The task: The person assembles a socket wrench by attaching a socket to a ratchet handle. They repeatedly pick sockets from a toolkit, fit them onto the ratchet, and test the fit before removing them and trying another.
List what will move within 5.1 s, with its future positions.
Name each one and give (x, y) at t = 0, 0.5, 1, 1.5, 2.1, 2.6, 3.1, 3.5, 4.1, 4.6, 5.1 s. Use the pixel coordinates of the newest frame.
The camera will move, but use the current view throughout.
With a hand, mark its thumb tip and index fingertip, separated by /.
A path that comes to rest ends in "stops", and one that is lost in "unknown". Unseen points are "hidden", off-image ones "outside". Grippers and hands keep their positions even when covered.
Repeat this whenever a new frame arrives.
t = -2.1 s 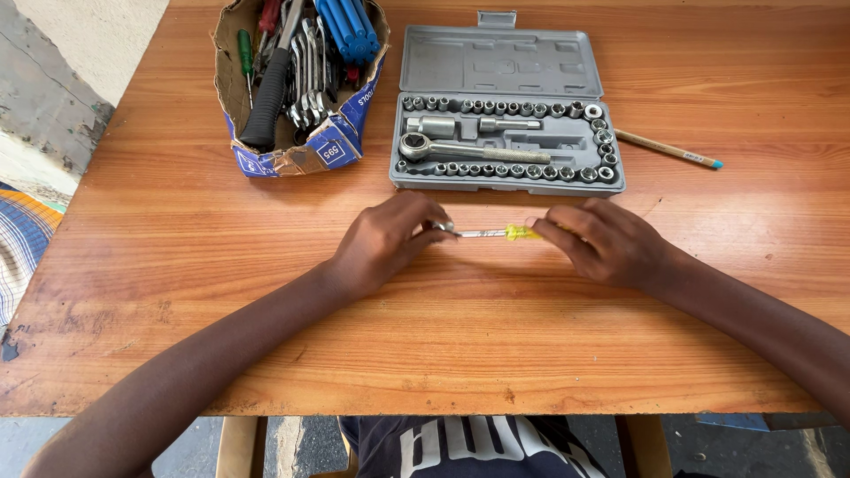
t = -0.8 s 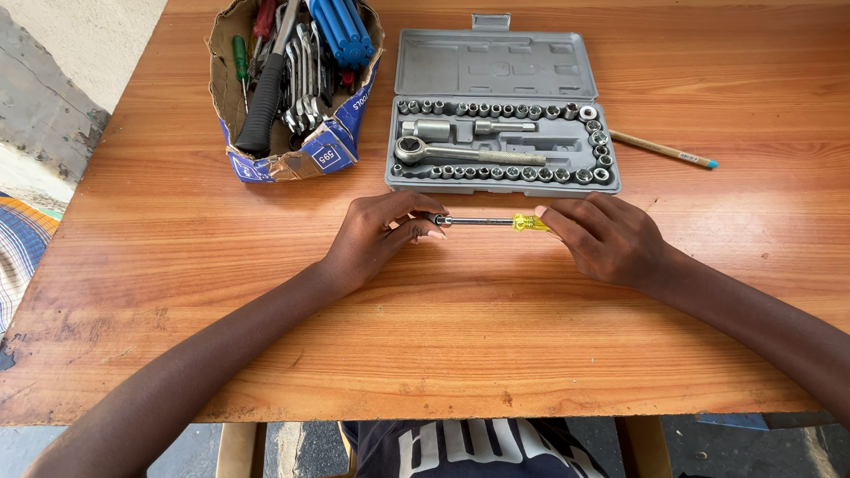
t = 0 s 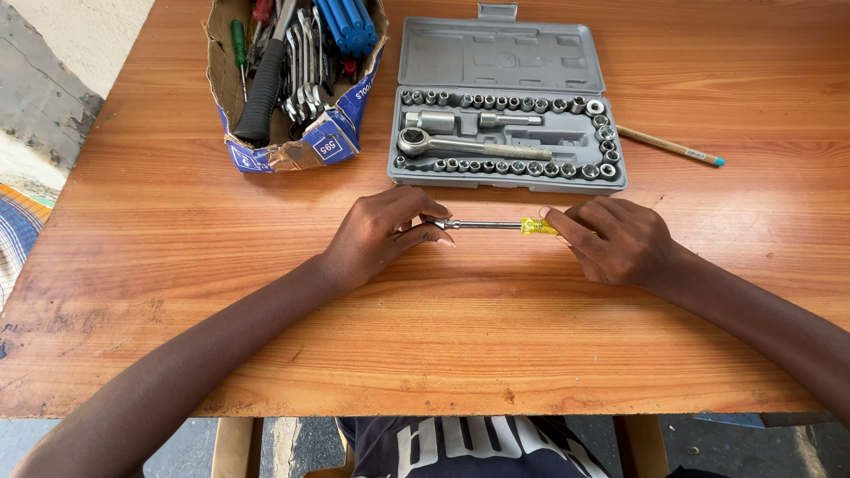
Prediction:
yellow-handled socket driver: (525, 226) (525, 228) (516, 231) (519, 222) (516, 221) (516, 215) (515, 214) (514, 216) (519, 217) (523, 221) (509, 250)
small chrome socket: (436, 222) (439, 229) (436, 225) (440, 209) hidden hidden hidden hidden (450, 102) stops
small chrome socket: (466, 101) (466, 101) (466, 101) (466, 101) (466, 101) (466, 101) (468, 100) (469, 99) (416, 135) (415, 227) (422, 249)
left hand: (443, 239)/(442, 217) (446, 242)/(440, 224) (443, 237)/(437, 223) (424, 220)/(431, 202) (461, 102)/(455, 87) (441, 95)/(450, 95) (454, 106)/(462, 92) (464, 109)/(461, 92) (405, 151)/(405, 130) (415, 239)/(422, 221) (428, 264)/(417, 240)
right hand: (564, 223)/(549, 213) (565, 222)/(548, 213) (560, 239)/(547, 220) (556, 233)/(543, 209) (548, 234)/(537, 206) (546, 230)/(537, 202) (542, 231)/(533, 206) (541, 231)/(534, 206) (550, 226)/(542, 205) (553, 231)/(544, 212) (549, 251)/(532, 235)

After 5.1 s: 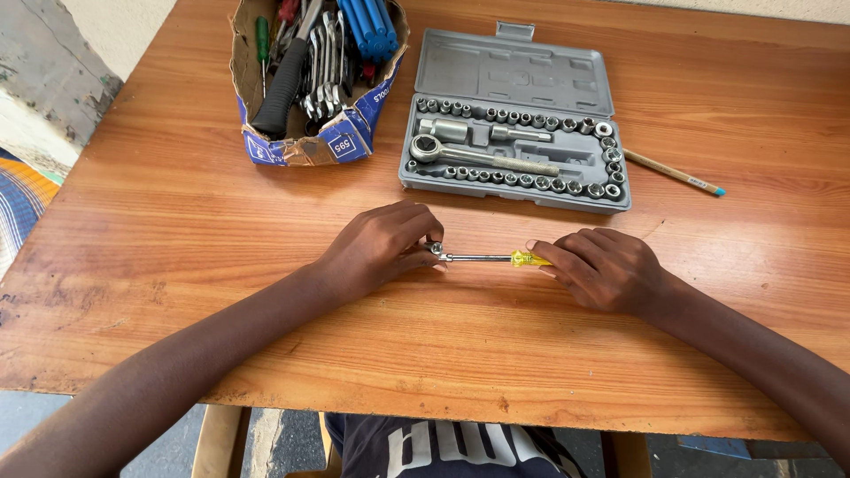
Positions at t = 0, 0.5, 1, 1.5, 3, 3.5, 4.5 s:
small chrome socket: (436, 248) (431, 252) (432, 253) hidden (470, 90) (475, 97) (490, 112)
small chrome socket: (491, 114) (491, 114) (491, 114) (491, 114) hidden (485, 108) (413, 176)
left hand: (437, 265)/(429, 240) (438, 271)/(432, 243) (437, 272)/(429, 249) (438, 259)/(422, 251) (490, 105)/(491, 95) (485, 119)/(488, 105) (413, 180)/(413, 165)
right hand: (555, 262)/(541, 244) (548, 261)/(531, 242) (549, 259)/(533, 241) (540, 273)/(531, 250) (534, 264)/(529, 246) (533, 265)/(526, 244) (548, 261)/(540, 244)

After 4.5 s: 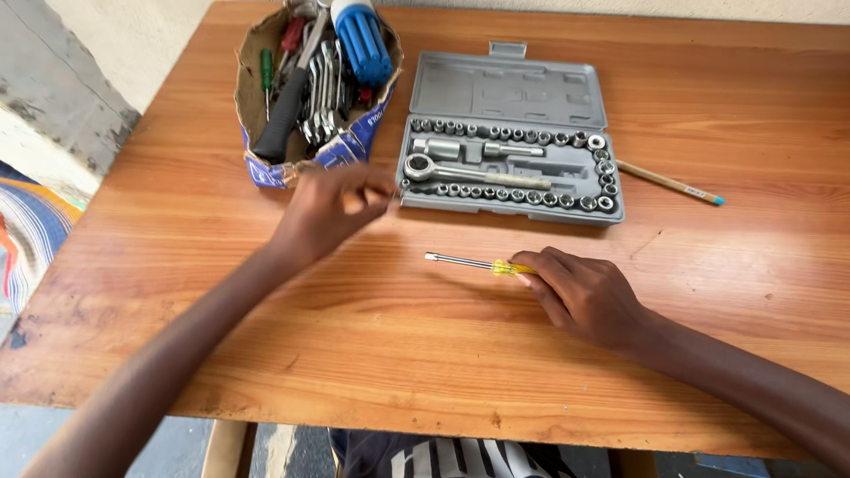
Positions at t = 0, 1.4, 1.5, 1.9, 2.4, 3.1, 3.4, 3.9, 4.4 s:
yellow-handled socket driver: (498, 267) (503, 273) (499, 273) (493, 277) (489, 285) (485, 286) (485, 287) (491, 281) (507, 257)
small chrome socket: (396, 199) (419, 259) (421, 260) (428, 162) (480, 130) hidden hidden hidden (472, 140)
small chrome socket: (494, 133) (494, 133) (494, 133) (494, 133) (494, 133) (494, 133) (488, 133) (454, 137) (417, 233)
left hand: (392, 205)/(392, 190) (421, 268)/(429, 250) (409, 266)/(432, 244) (430, 175)/(429, 156) (481, 139)/(479, 127) (477, 141)/(481, 124) (479, 135)/(485, 130) (456, 142)/(452, 128) (410, 242)/(423, 227)
right hand: (529, 279)/(521, 262) (530, 284)/(521, 266) (528, 285)/(519, 266) (526, 288)/(513, 271) (518, 295)/(508, 276) (512, 296)/(502, 277) (513, 296)/(501, 277) (519, 290)/(511, 272) (538, 265)/(530, 251)

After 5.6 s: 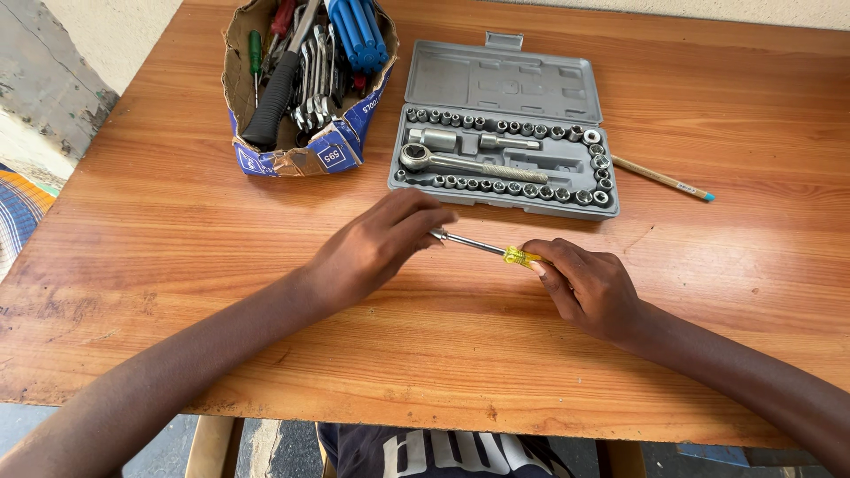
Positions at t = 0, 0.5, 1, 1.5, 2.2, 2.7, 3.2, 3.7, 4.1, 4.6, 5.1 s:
small chrome socket: (436, 234) (456, 94) (496, 120) stops
small chrome socket: (502, 126) (502, 126) (502, 126) (505, 127) (427, 211) (429, 221) (439, 223) (439, 227) (440, 236) (447, 181) (503, 76)
left hand: (427, 239)/(446, 222) (461, 106)/(452, 84) (496, 136)/(498, 114) (504, 135)/(503, 121) (420, 220)/(438, 206) (430, 228)/(441, 212) (434, 229)/(445, 213) (433, 230)/(443, 218) (431, 239)/(446, 229) (418, 202)/(442, 184) (511, 89)/(502, 76)
right hand: (536, 266)/(529, 245) (533, 267)/(525, 249) (532, 268)/(524, 249) (529, 269)/(520, 253) (547, 253)/(540, 238) (545, 255)/(536, 239) (551, 255)/(541, 242) (549, 260)/(541, 245) (546, 262)/(536, 247) (549, 251)/(540, 236) (534, 261)/(526, 246)

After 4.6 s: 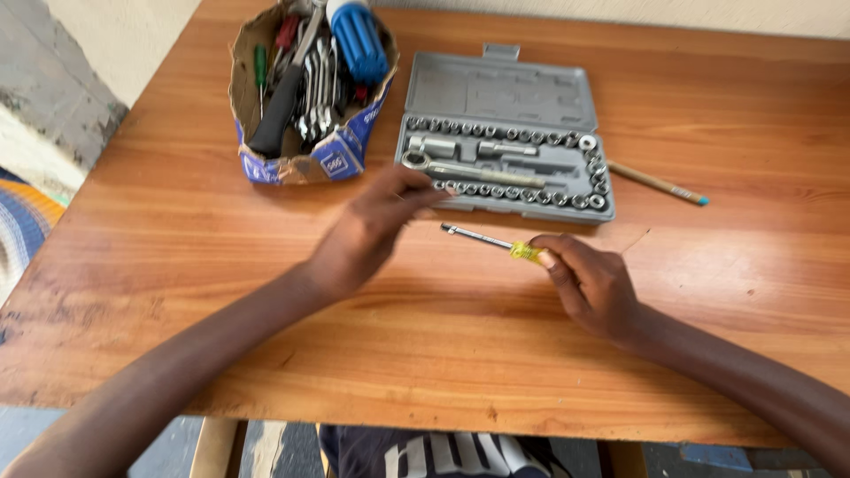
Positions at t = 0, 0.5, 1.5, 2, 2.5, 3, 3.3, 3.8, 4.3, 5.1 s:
yellow-handled socket driver: (517, 248) (505, 261) (502, 268) (501, 267) (500, 270) (503, 265) (508, 268) (510, 258) (509, 264) (511, 266)
small chrome socket: (446, 190) (497, 89) (506, 132) hidden hidden hidden (504, 134) stops
small chrome socket: (511, 134) (511, 134) (511, 134) (511, 134) (523, 136) (498, 143) (413, 215) (421, 241) (429, 254) (434, 257)
left hand: (419, 210)/(442, 193) (506, 101)/(497, 89) (506, 133)/(516, 119) (504, 136)/(506, 131) (494, 134)/(501, 134) (498, 157)/(498, 142) (417, 229)/(415, 210) (413, 252)/(424, 231) (417, 263)/(429, 246) (433, 269)/(429, 252)
right hand: (547, 256)/(538, 242) (533, 267)/(525, 252) (527, 272)/(522, 261) (529, 271)/(519, 257) (528, 274)/(520, 262) (531, 270)/(522, 257) (534, 273)/(523, 262) (542, 262)/(531, 251) (536, 269)/(526, 254) (539, 269)/(527, 256)

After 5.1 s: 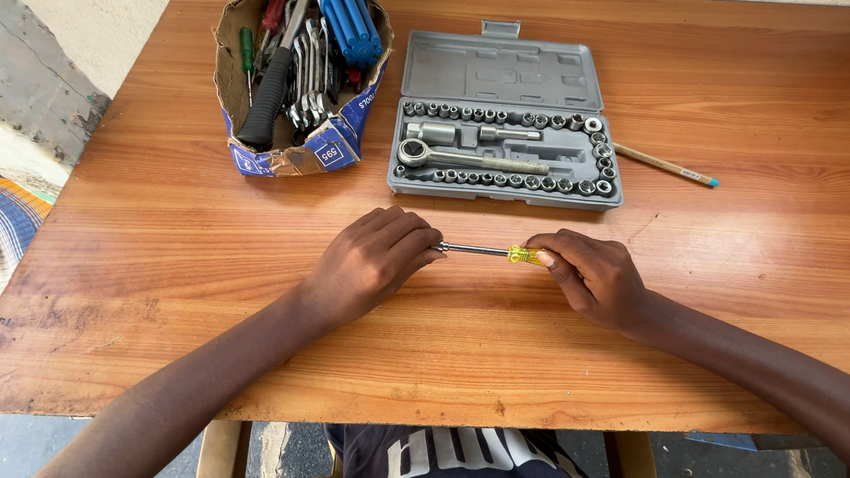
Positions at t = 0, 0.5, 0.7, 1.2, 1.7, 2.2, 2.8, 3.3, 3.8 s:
yellow-handled socket driver: (514, 254) (511, 249) (507, 252) (503, 260) (506, 261) (520, 241) (517, 246) (519, 240) (523, 238)
small chrome socket: (436, 247) (454, 120) (513, 112) (517, 112) (521, 112) stops
chrome socket: (527, 119) (527, 119) (527, 119) (527, 119) (534, 117) (440, 163) (438, 231) (436, 218) (435, 209)
left hand: (435, 258)/(431, 241) (446, 136)/(443, 118) (509, 116)/(511, 104) (521, 131)/(524, 117) (532, 119)/(533, 105) (434, 174)/(447, 164) (433, 239)/(448, 220) (419, 224)/(445, 203) (424, 204)/(435, 198)

